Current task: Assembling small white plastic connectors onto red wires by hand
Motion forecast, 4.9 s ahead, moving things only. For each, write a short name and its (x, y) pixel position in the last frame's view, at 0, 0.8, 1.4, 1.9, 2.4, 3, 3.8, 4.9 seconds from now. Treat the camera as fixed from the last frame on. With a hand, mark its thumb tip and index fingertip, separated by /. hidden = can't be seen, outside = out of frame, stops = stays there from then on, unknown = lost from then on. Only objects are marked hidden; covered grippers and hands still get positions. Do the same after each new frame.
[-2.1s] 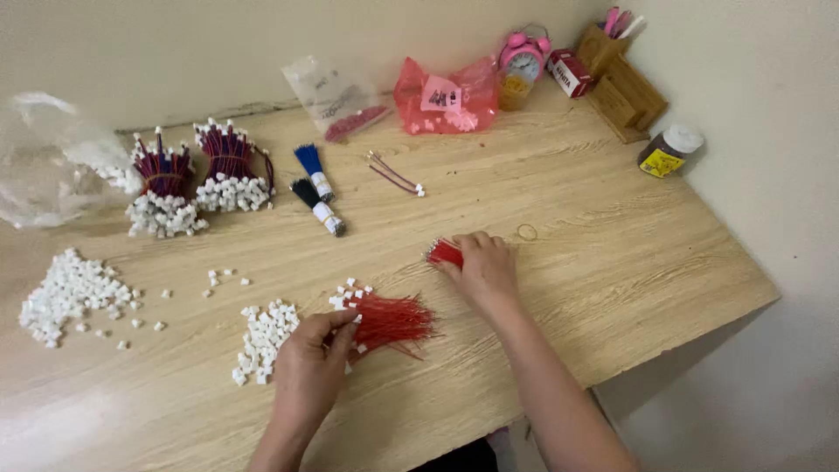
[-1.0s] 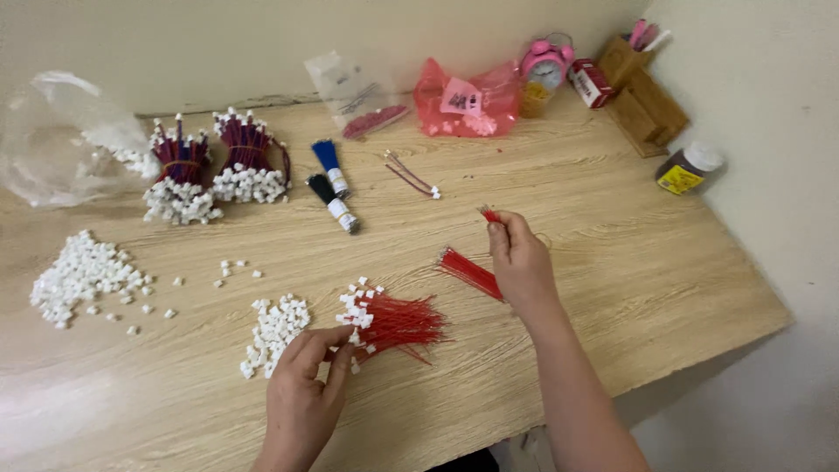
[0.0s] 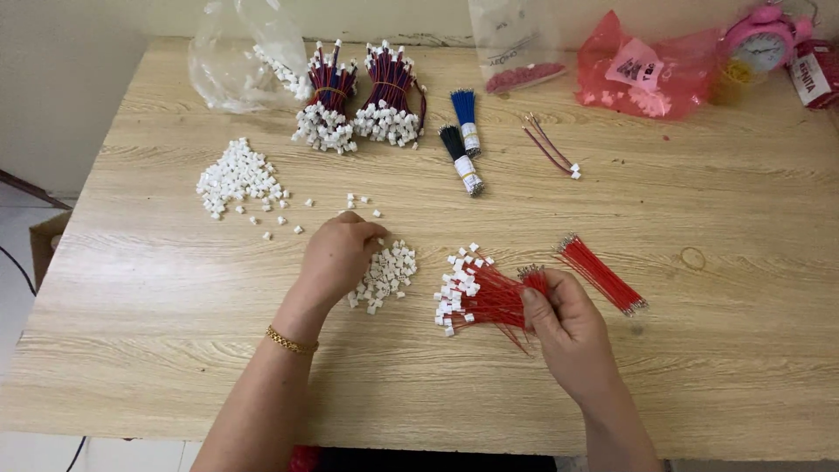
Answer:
small bunch of red wires: (534, 281) (506, 273) (521, 271) (517, 275) (523, 279) (519, 284) (519, 286) (544, 263)
left hand: (380, 239)/(384, 234) (484, 284)/(486, 274) (467, 261)/(481, 261) (473, 261)/(493, 267) (473, 273)/(491, 261) (470, 277)/(486, 259) (481, 280)/(493, 270) (378, 244)/(384, 241)
right hand: (526, 294)/(524, 286) (493, 279)/(484, 279) (498, 278)/(497, 275) (487, 283)/(489, 281) (504, 282)/(503, 281) (501, 288)/(500, 295) (503, 284)/(508, 293) (536, 266)/(527, 271)

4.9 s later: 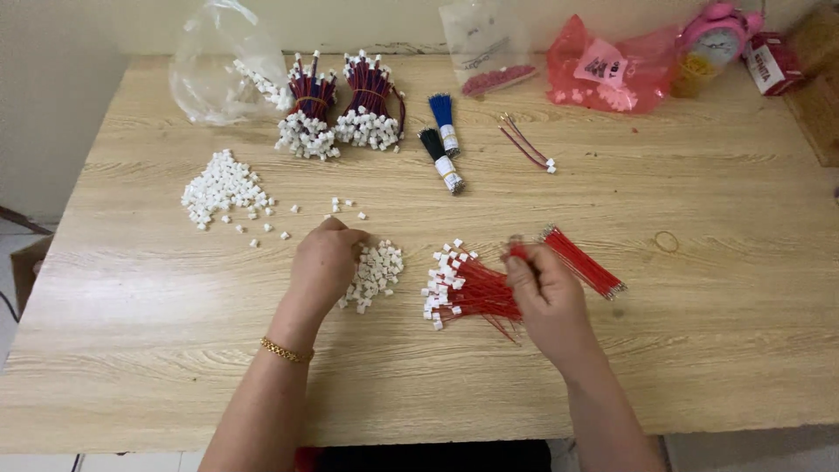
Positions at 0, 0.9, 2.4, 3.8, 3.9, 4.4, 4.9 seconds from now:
small bunch of red wires: (519, 253) (515, 269) (537, 259) (495, 274) (495, 274) (500, 274) (517, 270)
left hand: (362, 247)/(367, 244) (457, 271)/(468, 257) (465, 282)/(472, 271) (468, 269)/(473, 262) stops
right hand: (511, 255)/(504, 262) (491, 276)/(490, 273) (539, 258)/(524, 254) (479, 275)/(474, 276) (480, 274)/(476, 272) (479, 277)/(479, 280) (481, 278)/(484, 272)

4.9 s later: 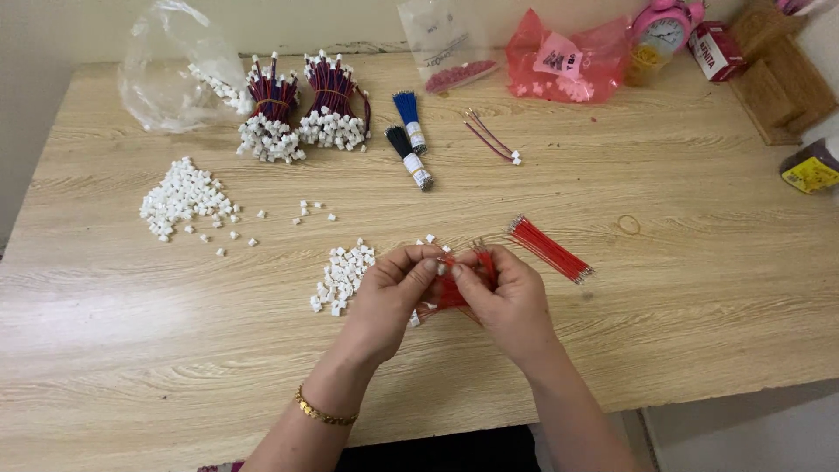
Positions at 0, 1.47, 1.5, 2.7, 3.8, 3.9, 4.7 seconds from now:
small bunch of red wires: (484, 261) (468, 269) (468, 268) (498, 247) (476, 266) (484, 261) (480, 267)
left hand: (435, 261)/(442, 257) (440, 257)/(445, 254) (441, 256)/(446, 254) (364, 249)/(362, 248) (454, 263)/(456, 259) (446, 263)/(450, 260) (428, 257)/(442, 246)
right hand: (449, 271)/(453, 265) (450, 273)/(457, 273) (449, 273)/(456, 273) (493, 250)/(486, 257) (460, 268)/(459, 264) (461, 270)/(460, 267) (458, 273)/(462, 277)

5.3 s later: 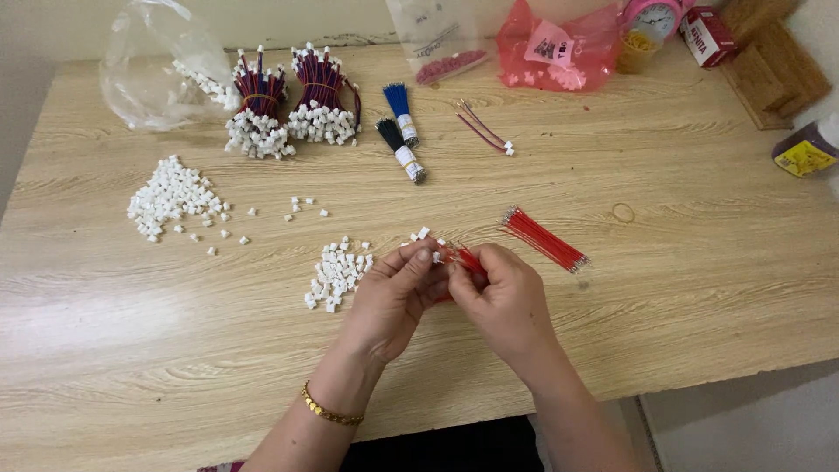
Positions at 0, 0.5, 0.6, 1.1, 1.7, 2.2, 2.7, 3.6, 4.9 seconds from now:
small bunch of red wires: (471, 261) (467, 265) (466, 262) (471, 246) (484, 241) (465, 255) (459, 262) (467, 267) (489, 242)
left hand: (426, 253)/(437, 243) (435, 257)/(441, 248) (435, 255)/(441, 246) (350, 244)/(356, 237) (369, 243)/(367, 243) (371, 252)/(369, 250) (438, 260)/(442, 255) (431, 249)/(436, 250) (372, 282)/(366, 258)
right hand: (454, 266)/(461, 274) (451, 268)/(456, 271) (451, 266)/(453, 267) (460, 248)/(454, 253) (479, 247)/(469, 244) (461, 258)/(454, 261) (452, 265)/(447, 262) (450, 268)/(456, 268) (490, 248)/(483, 256)

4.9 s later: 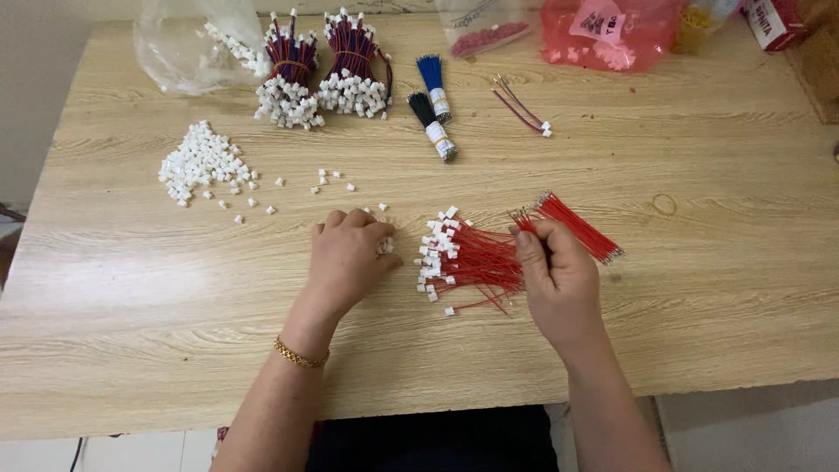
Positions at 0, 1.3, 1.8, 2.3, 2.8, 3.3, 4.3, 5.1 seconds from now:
small bunch of red wires: (526, 226) (488, 245) (513, 249) (520, 248) (506, 251) (504, 256) (492, 262) (551, 235)
small white plastic connector: hidden hidden hidden hidden (418, 261) (450, 253) stops
left hand: (397, 260)/(392, 235) (462, 241)/(468, 236) (464, 258)/(460, 230) (380, 264)/(378, 256) (413, 273)/(412, 260) (460, 265)/(454, 240) (458, 270)/(454, 252) (453, 262)/(455, 251)
right hand: (527, 231)/(517, 240) (478, 251)/(474, 250) (491, 251)/(490, 246) (500, 250)/(499, 251) (484, 254)/(483, 251) (482, 263)/(482, 258) (473, 263)/(480, 263) (538, 225)/(530, 234)

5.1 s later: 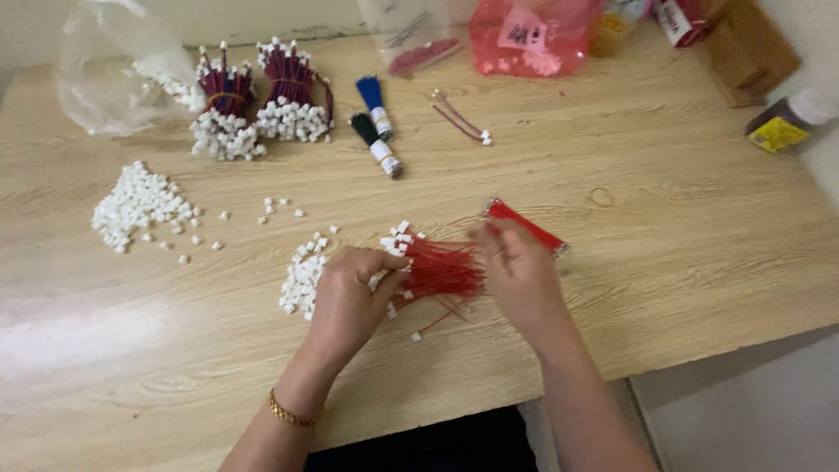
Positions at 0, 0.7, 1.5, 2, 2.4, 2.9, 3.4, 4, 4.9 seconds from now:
small bunch of red wires: (493, 237) (517, 202) (458, 252) (468, 264) (447, 267) (424, 251) (413, 265) (418, 267) (426, 247)
pile of red wires with white connectors: (433, 267) (445, 229) (418, 194) stops
left hand: (406, 274)/(407, 263) (444, 252)/(456, 243) (320, 266)/(320, 251) (290, 292)/(311, 266) (351, 261)/(345, 261) (360, 261)/(358, 255) (387, 269)/(393, 263) (389, 272)/(395, 264) (388, 254)/(401, 242)
right hand: (479, 230)/(475, 238) (521, 210)/(522, 199) (461, 262)/(445, 253) (468, 279)/(464, 269) (447, 278)/(444, 271) (418, 258)/(412, 261) (404, 274)/(399, 279) (407, 272)/(404, 283) (410, 254)/(409, 263)

